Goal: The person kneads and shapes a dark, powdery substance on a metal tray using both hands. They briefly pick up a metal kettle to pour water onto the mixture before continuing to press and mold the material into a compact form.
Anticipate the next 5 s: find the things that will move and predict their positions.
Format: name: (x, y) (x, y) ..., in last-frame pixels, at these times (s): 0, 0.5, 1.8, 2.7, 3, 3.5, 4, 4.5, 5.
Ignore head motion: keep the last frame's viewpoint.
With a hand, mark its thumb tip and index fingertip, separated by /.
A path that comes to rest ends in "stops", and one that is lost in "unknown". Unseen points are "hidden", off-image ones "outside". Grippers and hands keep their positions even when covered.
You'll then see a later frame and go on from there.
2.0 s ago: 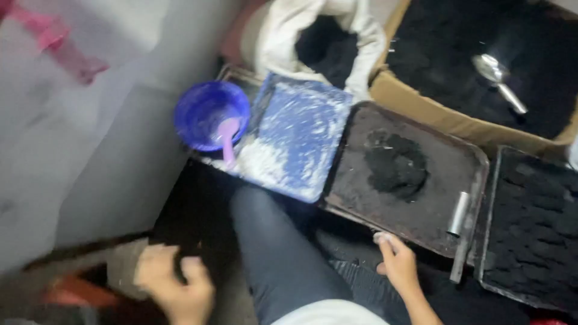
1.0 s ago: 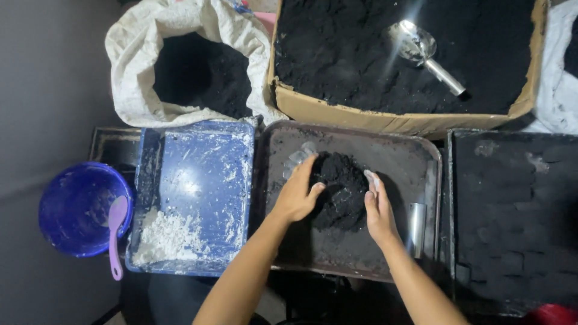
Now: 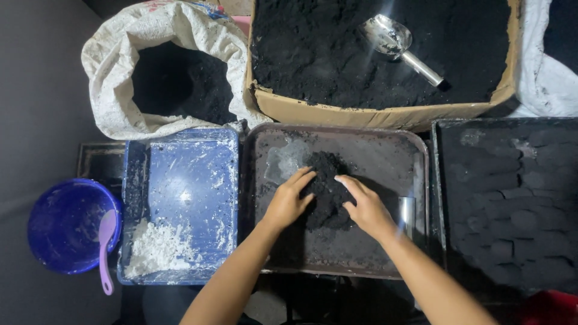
left hand: (311, 196)/(316, 172) (313, 208)/(291, 165) (310, 223)/(316, 174) (308, 195)/(319, 176) (303, 214)/(305, 165) (300, 212)/(309, 177) (297, 213)/(301, 168) (312, 201)/(312, 165) (307, 204)/(314, 170)
right hand: (344, 204)/(337, 176) (316, 189)/(310, 172) (339, 198)/(339, 187) (336, 195)/(327, 173) (337, 192)/(331, 153) (337, 200)/(314, 180) (339, 205)/(323, 171) (325, 198)/(322, 168) (339, 198)/(325, 172)

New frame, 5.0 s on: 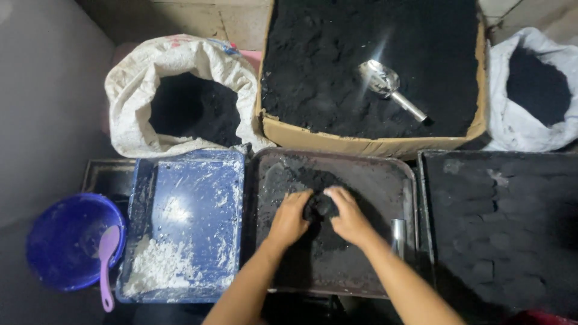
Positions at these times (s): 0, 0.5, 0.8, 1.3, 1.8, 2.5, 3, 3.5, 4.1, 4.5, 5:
mound of black powder mixture: (319, 206) (313, 217) (313, 215) (309, 209) (314, 203) (323, 198) (320, 207) (316, 212) (316, 220) (318, 210) (318, 221)
left hand: (305, 222)/(313, 191) (303, 245)/(308, 191) (300, 231)/(310, 200) (298, 238)/(291, 188) (312, 220)/(308, 180) (315, 199)/(307, 168) (318, 206)/(308, 174) (307, 213)/(312, 189) (300, 238)/(312, 199) (306, 214)/(314, 194) (306, 259)/(299, 204)
right hand: (335, 217)/(323, 193) (328, 226)/(309, 196) (331, 222)/(316, 202) (332, 227)/(323, 191) (326, 207)/(319, 185) (339, 195)/(336, 176) (320, 197)/(303, 175) (331, 211)/(317, 187) (334, 234)/(320, 202) (333, 217)/(324, 192) (327, 220)/(348, 195)

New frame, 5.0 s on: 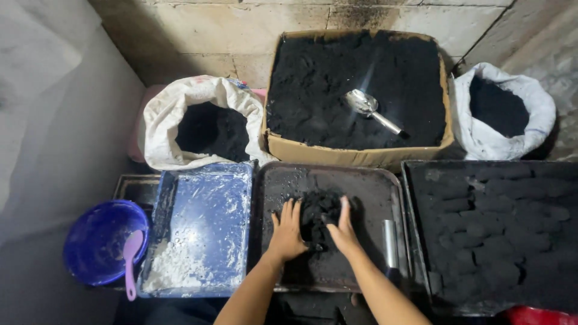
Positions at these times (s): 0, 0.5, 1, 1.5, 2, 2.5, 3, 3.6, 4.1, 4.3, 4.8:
mound of black powder mixture: (317, 218) (314, 211) (313, 216) (313, 216) (312, 215) (312, 213) (310, 211) (312, 212) (315, 211) (322, 211) (322, 205)
left hand: (308, 249)/(300, 200) (312, 220)/(306, 196) (306, 228)/(307, 203) (306, 230)/(308, 201) (296, 232)/(300, 192) (311, 224)/(305, 200) (302, 219)/(306, 197) (320, 228)/(303, 194) (313, 231)/(312, 211) (313, 214)/(316, 207) (322, 216)/(313, 199)
right hand: (326, 219)/(343, 198) (316, 220)/(317, 196) (317, 224)/(316, 202) (317, 223)/(316, 201) (323, 226)/(315, 193) (314, 220)/(315, 196) (318, 214)/(314, 194) (316, 210)/(307, 193) (319, 212)/(321, 210) (328, 207)/(329, 204) (331, 206)/(331, 191)

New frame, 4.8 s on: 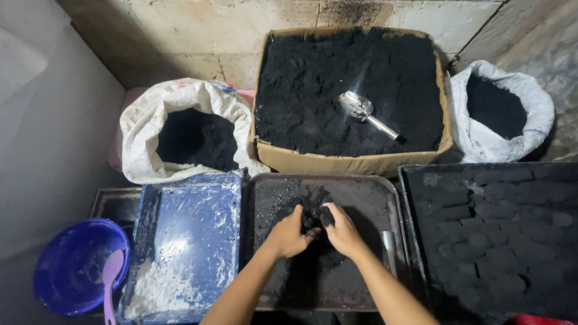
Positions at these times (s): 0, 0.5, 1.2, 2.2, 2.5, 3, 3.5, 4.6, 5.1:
left hand: (315, 235)/(305, 215) (304, 227)/(304, 225) (316, 280)/(293, 226) (297, 256)/(292, 209) (310, 248)/(305, 204) (311, 230)/(306, 211) (301, 235)/(295, 203) (309, 226)/(300, 206) (306, 214)/(309, 199)
right hand: (325, 221)/(325, 204) (320, 220)/(324, 233) (326, 269)/(327, 230) (324, 223)/(322, 198) (308, 231)/(304, 208) (313, 217)/(316, 218) (314, 205)/(310, 189) (321, 212)/(318, 199) (337, 207)/(333, 196)

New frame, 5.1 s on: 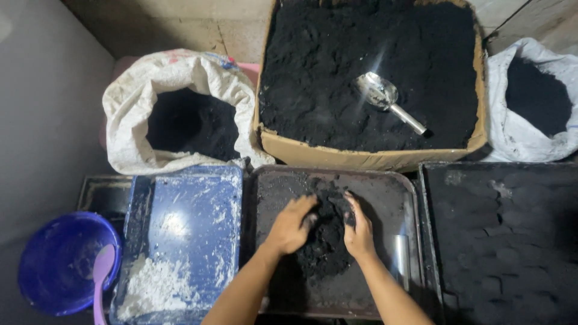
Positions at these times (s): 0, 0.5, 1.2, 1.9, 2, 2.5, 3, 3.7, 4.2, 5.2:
mound of black powder mixture: (325, 233) (322, 229) (321, 230) (316, 241) (315, 242) (316, 251) (318, 237) (318, 241) (321, 234) (319, 232)
left hand: (313, 217)/(317, 199) (311, 193)/(310, 179) (313, 194)/(312, 177) (304, 242)/(314, 218) (309, 238)/(315, 219) (315, 273)/(312, 227) (311, 251)/(315, 222) (305, 259)/(312, 224) (304, 248)/(313, 221) (313, 240)/(311, 223)
right hand: (348, 211)/(344, 197) (346, 211)/(342, 197) (321, 191)/(313, 174) (335, 236)/(318, 217) (329, 232)/(316, 217) (332, 261)/(320, 228) (330, 242)/(321, 222) (333, 246)/(322, 221) (334, 243)/(325, 216) (323, 224)/(324, 217)

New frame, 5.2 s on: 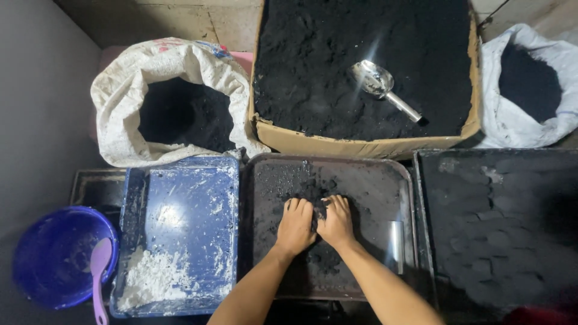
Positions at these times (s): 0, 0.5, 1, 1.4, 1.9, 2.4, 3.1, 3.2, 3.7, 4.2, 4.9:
left hand: (311, 228)/(309, 212) (305, 220)/(309, 204) (303, 216)/(304, 207) (311, 228)/(304, 205) (300, 216)/(308, 209) (317, 274)/(300, 218) (308, 232)/(311, 196) (306, 230)/(312, 198) (304, 235)/(308, 195) (320, 217)/(297, 177) (299, 230)/(307, 201)
right hand: (321, 212)/(322, 205) (327, 206)/(323, 199) (330, 208)/(319, 190) (323, 207)/(325, 205) (327, 216)/(319, 200) (330, 264)/(328, 219) (328, 225)/(314, 192) (329, 230)/(318, 198) (332, 230)/(316, 197) (307, 187)/(300, 173) (321, 226)/(314, 205)

